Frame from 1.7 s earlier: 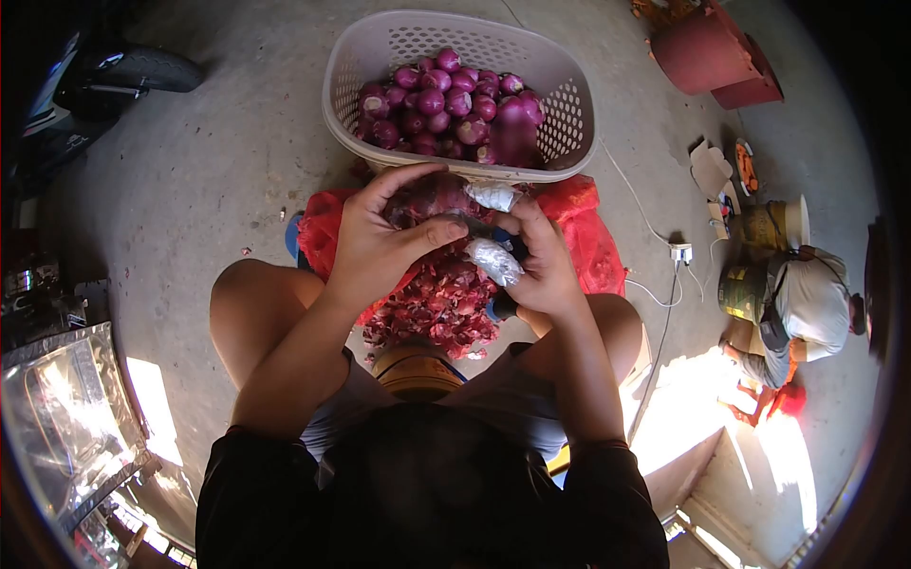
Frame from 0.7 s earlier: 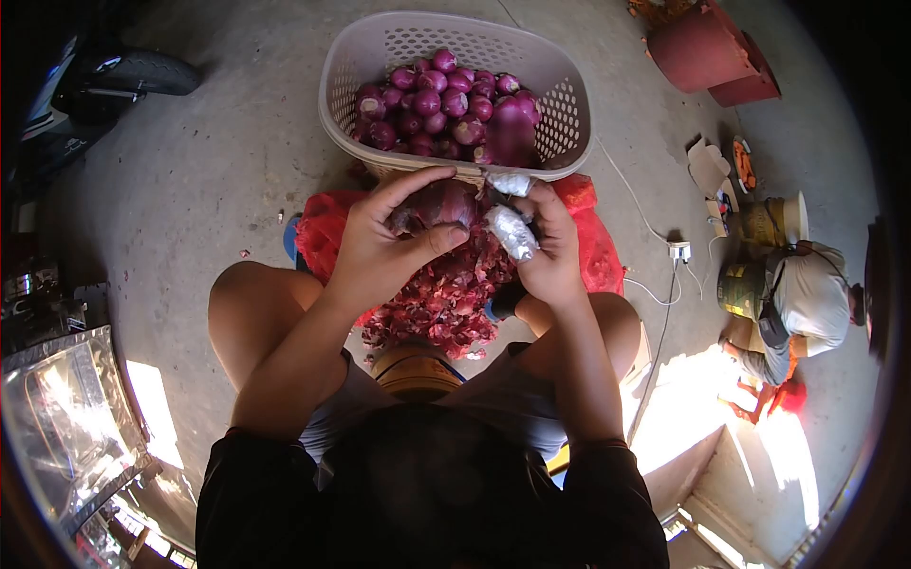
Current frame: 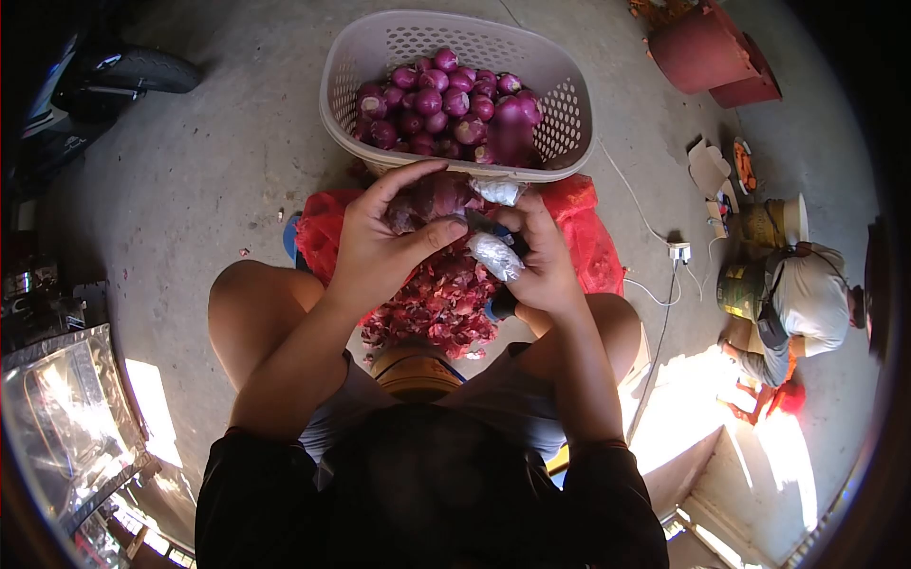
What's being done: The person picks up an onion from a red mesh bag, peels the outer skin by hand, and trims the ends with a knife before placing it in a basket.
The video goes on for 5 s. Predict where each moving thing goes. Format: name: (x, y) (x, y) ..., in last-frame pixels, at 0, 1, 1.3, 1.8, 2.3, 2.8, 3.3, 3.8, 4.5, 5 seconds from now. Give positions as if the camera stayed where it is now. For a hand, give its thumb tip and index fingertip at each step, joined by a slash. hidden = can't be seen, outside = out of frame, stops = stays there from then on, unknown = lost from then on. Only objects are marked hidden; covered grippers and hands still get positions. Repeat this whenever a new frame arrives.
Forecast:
red onion: (434, 201) (438, 190) (440, 189) (443, 194) (446, 197) (452, 209) (447, 195) stops
small dark-handled knife: (490, 226) (519, 226) (515, 245) (494, 231) (491, 232) (498, 237) (502, 225) (499, 226) (487, 236) (477, 234)
left hand: (461, 227)/(444, 165) (438, 209)/(432, 160) (420, 188)/(428, 157) (446, 210)/(443, 161) (444, 208)/(441, 165) (415, 191)/(452, 182) (458, 222)/(442, 159) (463, 231)/(444, 161) (430, 194)/(428, 163) (427, 188)/(440, 176)
right hand: (480, 254)/(497, 196) (498, 241)/(509, 192) (491, 267)/(492, 218) (478, 257)/(505, 196) (482, 257)/(500, 190) (488, 262)/(497, 196) (492, 250)/(505, 189) (491, 250)/(502, 191) (487, 267)/(502, 197) (469, 260)/(486, 200)

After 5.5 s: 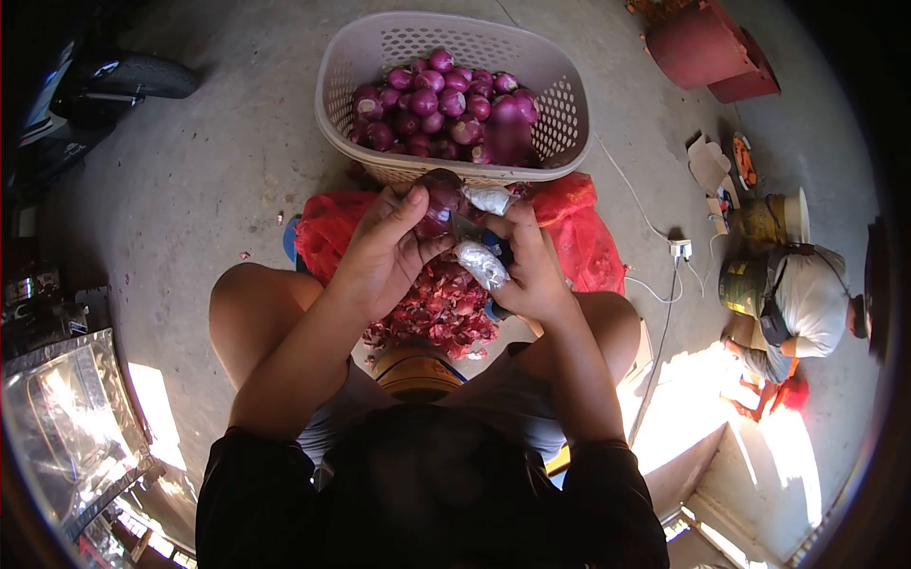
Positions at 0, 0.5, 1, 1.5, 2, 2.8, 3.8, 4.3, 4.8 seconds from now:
red onion: (438, 201) (434, 199) (432, 197) (431, 196) (437, 199) (441, 202) (424, 183) (422, 179) (434, 186)
small dark-handled knife: (477, 233) (479, 230) (478, 232) (479, 225) (497, 212) (490, 216) (519, 204) (508, 217) (499, 228)
left hand: (417, 193)/(428, 176) (445, 223)/(411, 177) (447, 223)/(409, 177) (446, 221)/(410, 178) (438, 219)/(421, 170) (445, 217)/(433, 173) (403, 188)/(409, 152) (417, 200)/(412, 145) (435, 204)/(416, 162)
right hand: (474, 263)/(486, 207) (473, 260)/(480, 201) (466, 256)/(480, 203) (467, 245)/(471, 205) (480, 227)/(493, 185) (478, 243)/(484, 191) (508, 225)/(510, 178) (497, 249)/(509, 203) (485, 259)/(492, 193)

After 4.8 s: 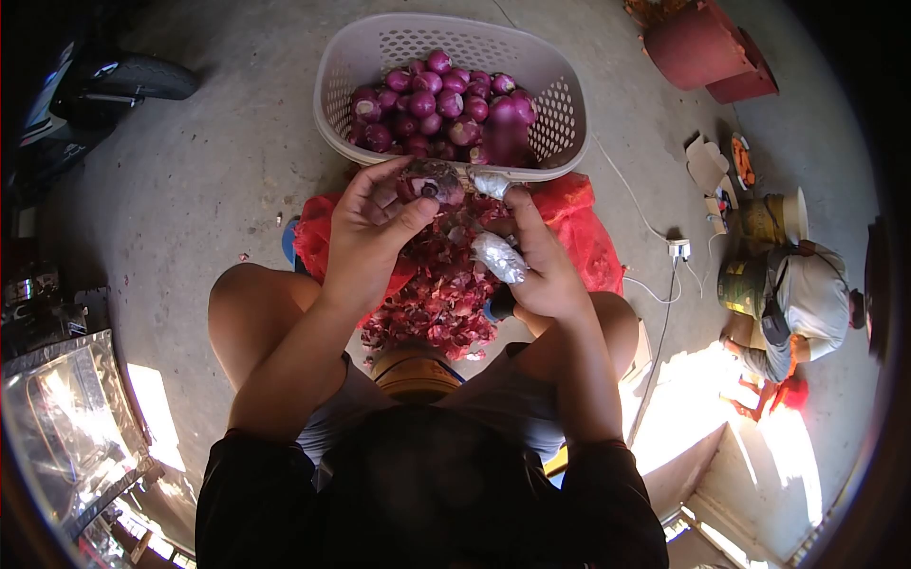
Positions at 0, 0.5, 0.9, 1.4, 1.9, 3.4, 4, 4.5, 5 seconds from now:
red onion: (430, 186) (432, 188) (439, 200) stops
small dark-handled knife: (495, 228) (472, 227) (479, 229) (490, 238) (486, 236) (481, 227) (513, 206) (489, 219) (517, 208)
left hand: (431, 204)/(412, 162) (439, 212)/(415, 164) (405, 190)/(423, 168) (399, 185)/(452, 192) (396, 181)/(442, 188) (437, 212)/(450, 185) (444, 222)/(439, 167) (458, 236)/(446, 171) (458, 237)/(445, 166)
right hand: (481, 258)/(488, 193) (475, 254)/(480, 187) (482, 259)/(484, 189) (488, 267)/(485, 197) (487, 264)/(480, 203) (481, 257)/(484, 200) (490, 227)/(501, 177) (479, 248)/(482, 198) (495, 222)/(497, 179)

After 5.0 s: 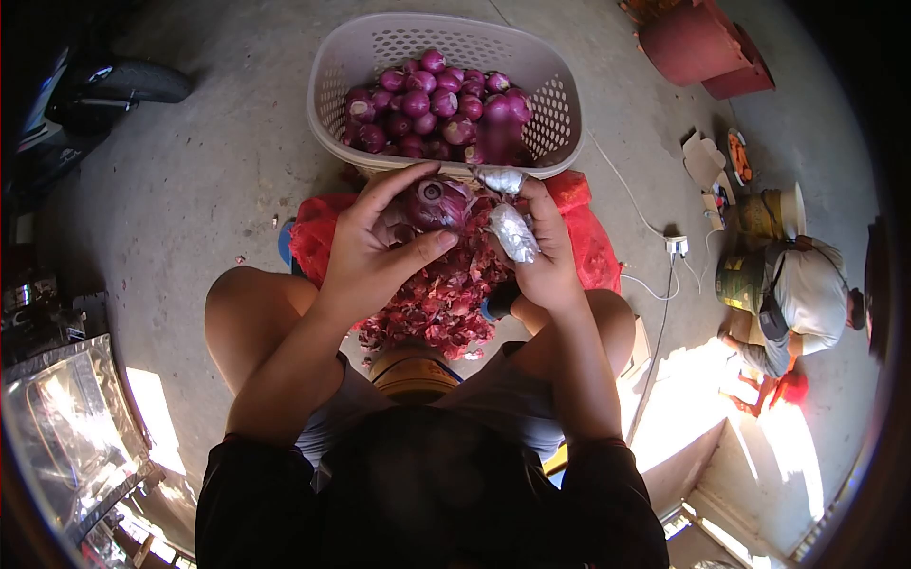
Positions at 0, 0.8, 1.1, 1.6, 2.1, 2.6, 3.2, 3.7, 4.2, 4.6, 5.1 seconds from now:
left hand: (452, 238)/(438, 167) (447, 229)/(427, 161) (450, 235)/(434, 166) (449, 238)/(433, 161) (443, 228)/(428, 164) (445, 235)/(412, 156) (451, 251)/(433, 173) (451, 256)/(438, 174) (444, 240)/(421, 157) (448, 243)/(425, 163) (433, 226)/(410, 152)
right hand: (489, 222)/(491, 178) (478, 241)/(487, 185) (466, 231)/(474, 181) (467, 241)/(475, 187) (471, 241)/(476, 196) (477, 232)/(483, 188) (468, 244)/(478, 192) (478, 238)/(483, 193) (489, 241)/(491, 190) (468, 244)/(479, 191) (495, 232)/(513, 175)

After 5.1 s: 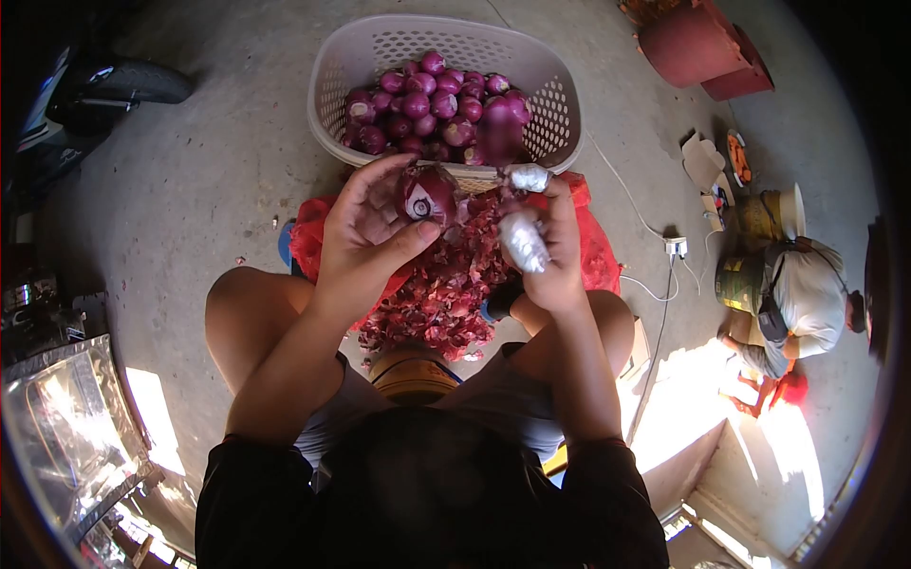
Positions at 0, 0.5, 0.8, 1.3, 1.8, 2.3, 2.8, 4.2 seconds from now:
red onion: (427, 196) (433, 200) (439, 207) (436, 205) (442, 209) (439, 207) (437, 214) (430, 207)
left hand: (433, 227)/(410, 154) (428, 217)/(424, 171) (421, 215)/(423, 177) (403, 199)/(437, 178) (405, 205)/(438, 191) (395, 191)/(435, 185) (396, 198)/(437, 190) (415, 213)/(426, 172)
right hand: (495, 233)/(512, 176) (454, 251)/(480, 193) (467, 236)/(485, 187) (458, 254)/(489, 193) (478, 246)/(495, 199) (458, 256)/(488, 199) (463, 251)/(482, 200) (458, 249)/(473, 206)

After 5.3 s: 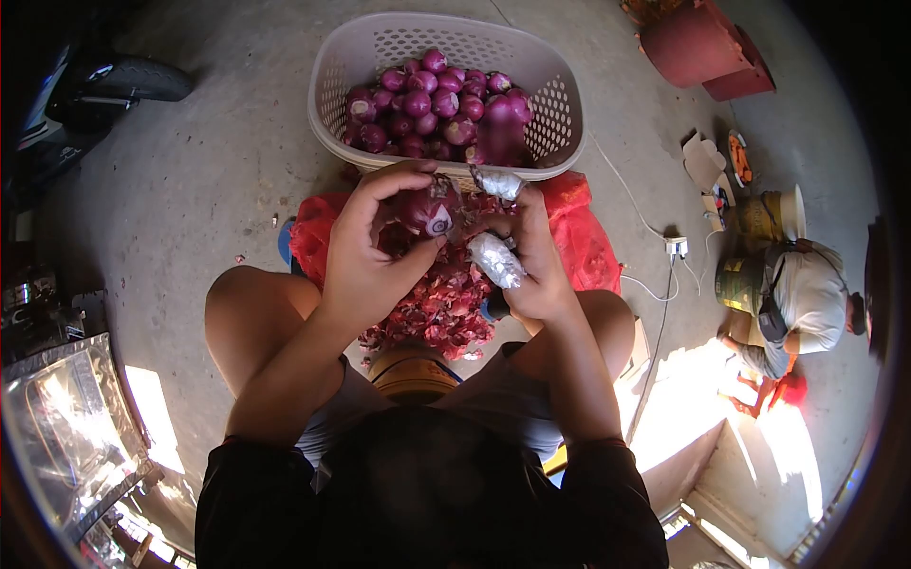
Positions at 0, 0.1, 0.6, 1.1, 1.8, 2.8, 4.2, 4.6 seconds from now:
red onion: (428, 208) (431, 210) (438, 225) (453, 239) (447, 229) (434, 225) stops
small dark-handled knife: hidden hidden hidden hidden hidden (503, 237) (492, 250) (483, 243)
left hand: (437, 241)/(426, 177) (433, 241)/(433, 184) (435, 251)/(454, 204) (435, 263)/(465, 222) (431, 247)/(456, 216) (441, 261)/(423, 191) (444, 247)/(438, 209) (457, 261)/(428, 206)
right hand: (468, 251)/(493, 187) (470, 252)/(488, 190) (487, 260)/(487, 199) (494, 248)/(488, 209) (489, 256)/(488, 197) (489, 257)/(512, 187) (495, 279)/(505, 211) (473, 270)/(487, 211)

